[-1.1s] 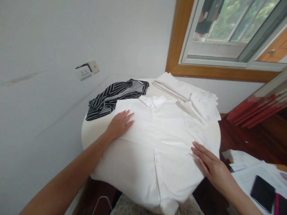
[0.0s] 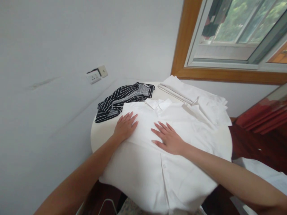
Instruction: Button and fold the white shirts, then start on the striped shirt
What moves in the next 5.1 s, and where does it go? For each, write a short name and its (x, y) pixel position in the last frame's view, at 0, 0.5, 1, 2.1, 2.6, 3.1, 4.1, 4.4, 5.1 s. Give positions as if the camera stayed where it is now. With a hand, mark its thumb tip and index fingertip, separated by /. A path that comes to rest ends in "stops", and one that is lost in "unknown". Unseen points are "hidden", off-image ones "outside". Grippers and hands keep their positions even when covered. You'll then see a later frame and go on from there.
left hand: (136, 122)/(137, 115) (136, 122)/(136, 115) (136, 122)/(136, 115) (136, 122)/(136, 115) (133, 118)/(134, 112) (153, 154)/(149, 143) (103, 173)/(101, 180) (105, 168)/(102, 170) (130, 142)/(125, 147)
right hand: (154, 142)/(151, 130) (184, 145)/(179, 135) (204, 107)/(198, 102) (169, 116)/(173, 116) (149, 123)/(154, 123) (183, 112)/(179, 108) (186, 106)/(185, 104) (191, 104)/(190, 103) (189, 103)/(191, 102)

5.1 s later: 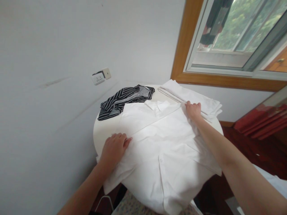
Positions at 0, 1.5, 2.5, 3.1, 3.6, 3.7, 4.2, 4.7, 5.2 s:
left hand: (130, 139)/(125, 143) (144, 148)/(149, 136) (125, 160)/(132, 147) (141, 151)/(147, 139) (146, 155)/(154, 144) (146, 154)/(154, 143) (144, 102)/(146, 98) (138, 104)/(139, 101) (138, 104)/(137, 102)
right hand: (186, 105)/(188, 105) (181, 119)/(181, 113) (176, 111)/(177, 107) (165, 116)/(165, 112) (162, 122)/(160, 116) (164, 120)/(162, 115) (165, 120)/(164, 115) (178, 106)/(175, 103) (175, 106)/(176, 105)

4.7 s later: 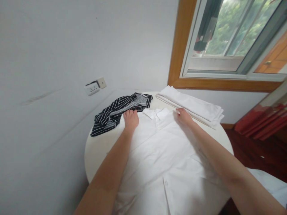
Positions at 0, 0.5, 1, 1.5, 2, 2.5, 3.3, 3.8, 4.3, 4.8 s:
white button-up shirt: (161, 164) (161, 166) (162, 168) (159, 151) (161, 162) (160, 167) (161, 172) stops
left hand: (136, 114)/(137, 111) (137, 115)/(136, 112) (139, 113)/(140, 112) (135, 98)/(135, 96) (132, 139)/(135, 138) (118, 150)/(126, 145) (107, 168)/(119, 163) (149, 138)/(152, 129) (137, 139)/(136, 129) (126, 135)/(125, 127)
right hand: (178, 115)/(176, 111) (176, 114)/(177, 113) (177, 113)/(177, 113) (184, 102)/(182, 100) (193, 134)/(189, 131) (202, 149)/(198, 146) (214, 151)/(204, 147) (177, 135)/(171, 130) (190, 130)/(188, 123) (191, 129)/(190, 122)

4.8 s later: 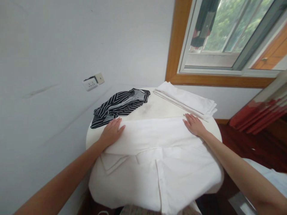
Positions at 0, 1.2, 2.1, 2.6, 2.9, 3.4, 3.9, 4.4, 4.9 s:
white button-up shirt: (157, 158) (157, 156) (156, 139) (156, 139) (156, 139) (156, 139) (158, 138) (158, 135) (154, 115)
left hand: (124, 127)/(122, 120) (131, 119)/(128, 119) (146, 125)/(147, 118) (150, 130)/(155, 123) (145, 133)/(150, 125) (148, 164)/(151, 149) (144, 169)/(151, 162) (105, 152)/(112, 144) (122, 108)/(120, 107)
right hand: (185, 121)/(185, 115) (178, 116)/(181, 115) (166, 122)/(165, 116) (161, 130)/(158, 121) (166, 132)/(162, 123) (184, 157)/(174, 143) (187, 165)/(175, 154) (218, 145)/(213, 144) (184, 104)/(185, 104)

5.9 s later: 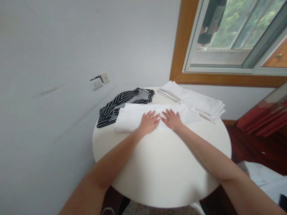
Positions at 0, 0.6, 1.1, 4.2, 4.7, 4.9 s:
white button-up shirt: (159, 118) (159, 118) (159, 118) (203, 130) (193, 94) (193, 96)
left hand: (159, 120)/(160, 115) (159, 121)/(158, 114) (153, 117)/(152, 112) (148, 110)/(149, 108) (163, 72)/(161, 67) (161, 96)/(161, 92)

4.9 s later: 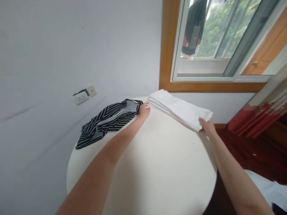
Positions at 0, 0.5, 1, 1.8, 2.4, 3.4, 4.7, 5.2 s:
white button-up shirt: (180, 107) (180, 113) stops
black and white striped shirt: (110, 119) (110, 119) (106, 125) (105, 145) (115, 150) (126, 163) (112, 175) (122, 168)
left hand: (148, 109)/(149, 104) (124, 125)/(120, 117) (129, 126)/(130, 126) (141, 140)/(144, 144) (125, 130)/(127, 123) (127, 132)/(131, 126) (124, 127)/(129, 123) (129, 130)/(131, 126)

